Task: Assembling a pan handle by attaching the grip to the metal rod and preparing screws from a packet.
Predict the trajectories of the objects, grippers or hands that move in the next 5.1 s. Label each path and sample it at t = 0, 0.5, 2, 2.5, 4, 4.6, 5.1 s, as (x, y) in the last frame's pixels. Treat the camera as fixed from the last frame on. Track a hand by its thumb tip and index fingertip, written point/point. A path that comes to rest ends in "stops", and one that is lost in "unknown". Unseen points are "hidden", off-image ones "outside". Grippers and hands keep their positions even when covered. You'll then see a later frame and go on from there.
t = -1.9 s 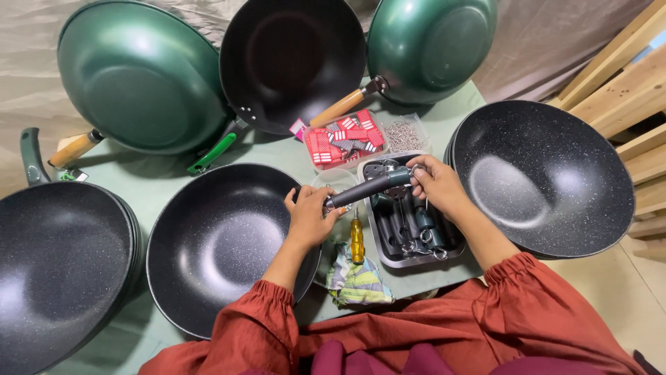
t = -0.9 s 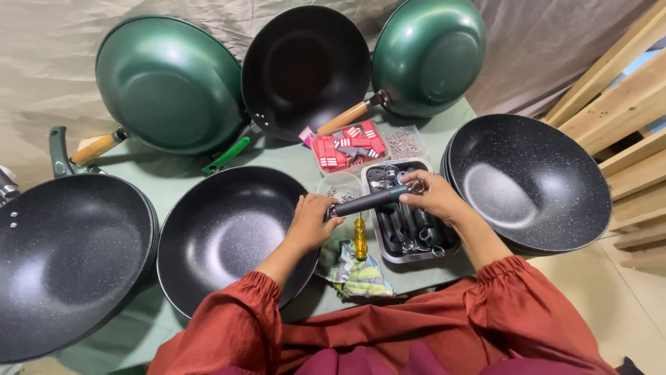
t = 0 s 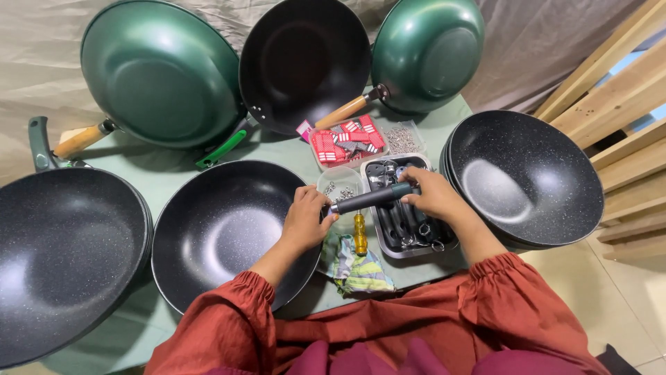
right hand: (403, 202)/(400, 183) (407, 199)/(404, 183) (409, 199)/(405, 180) (404, 198)/(400, 183) (417, 190)/(416, 174) (417, 191)/(414, 179) (418, 180)/(412, 177)

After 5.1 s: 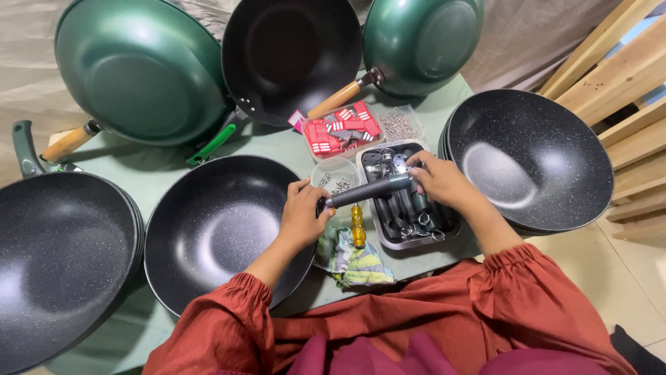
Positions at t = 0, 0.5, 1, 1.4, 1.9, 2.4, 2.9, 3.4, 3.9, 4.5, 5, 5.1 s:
right hand: (415, 171)/(409, 168) (416, 187)/(415, 170) (417, 184)/(415, 178) (417, 178)/(420, 182) (422, 171)/(415, 170) (417, 189)/(412, 176) (418, 173)/(419, 186) (416, 184)/(414, 173) (417, 172)/(422, 190) (414, 174)/(415, 181) (417, 167)/(416, 180) (412, 167)/(413, 178)

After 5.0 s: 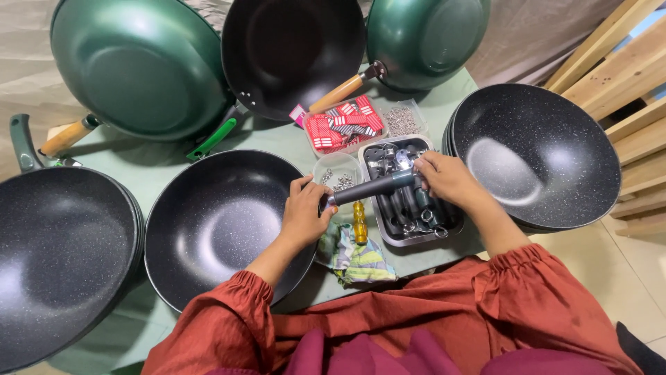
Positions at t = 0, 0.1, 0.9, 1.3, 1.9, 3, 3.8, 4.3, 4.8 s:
right hand: (419, 163)/(418, 176) (414, 163)/(415, 173) (409, 171)/(409, 166) (408, 172)/(407, 167) (411, 170)/(411, 166) (411, 170)/(409, 171) (416, 172)/(413, 176) (413, 181)/(413, 182) (413, 180)/(409, 177)

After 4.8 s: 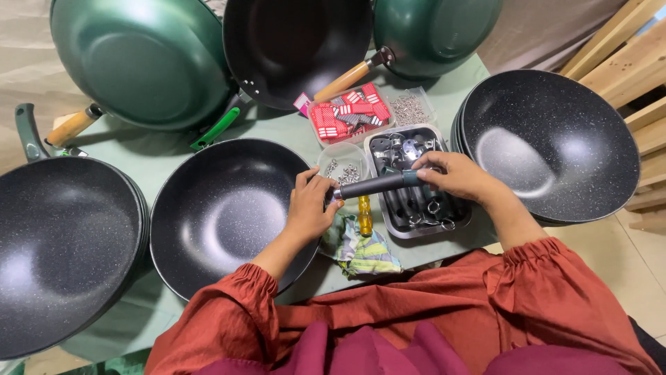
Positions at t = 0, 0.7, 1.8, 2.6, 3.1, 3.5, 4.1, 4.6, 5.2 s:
right hand: (420, 174)/(417, 170) (430, 165)/(424, 169) (431, 178)/(424, 163) (432, 177)/(429, 173) (435, 175)/(428, 160) (430, 173)/(422, 159) (427, 171)/(421, 158) (426, 164)/(424, 171) (434, 159)/(427, 154)

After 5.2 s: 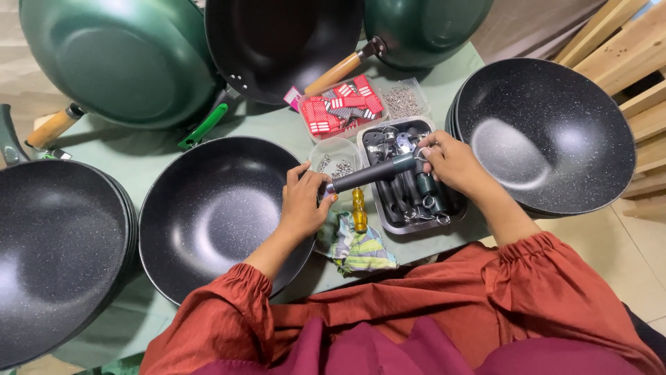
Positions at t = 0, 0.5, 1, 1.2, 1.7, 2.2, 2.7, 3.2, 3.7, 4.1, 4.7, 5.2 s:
right hand: (428, 152)/(420, 148) (424, 156)/(421, 165) (428, 163)/(418, 151) (425, 153)/(420, 165) (421, 158)/(418, 152) (421, 164)/(417, 152) (423, 153)/(416, 159) (425, 149)/(417, 150) (423, 147)/(417, 149) (419, 147)/(415, 152) (409, 165)/(413, 153) (414, 161)/(415, 154)

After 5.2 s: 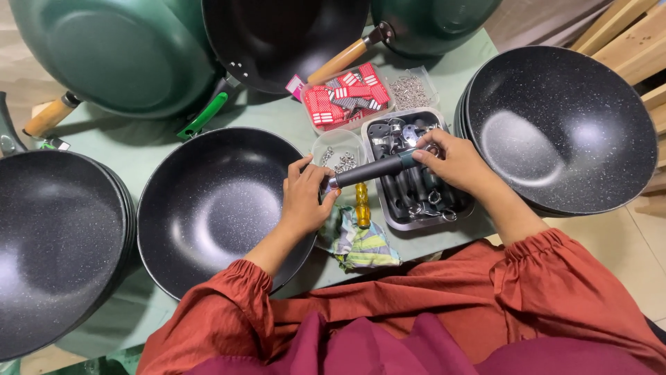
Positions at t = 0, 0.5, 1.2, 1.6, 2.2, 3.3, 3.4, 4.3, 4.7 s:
right hand: (419, 154)/(420, 147) (413, 164)/(414, 147) (411, 172)/(414, 149) (411, 173)/(410, 146) (409, 173)/(414, 152) (405, 172)/(412, 158) (407, 160)/(415, 162) (405, 164)/(411, 164) (406, 162)/(412, 159)

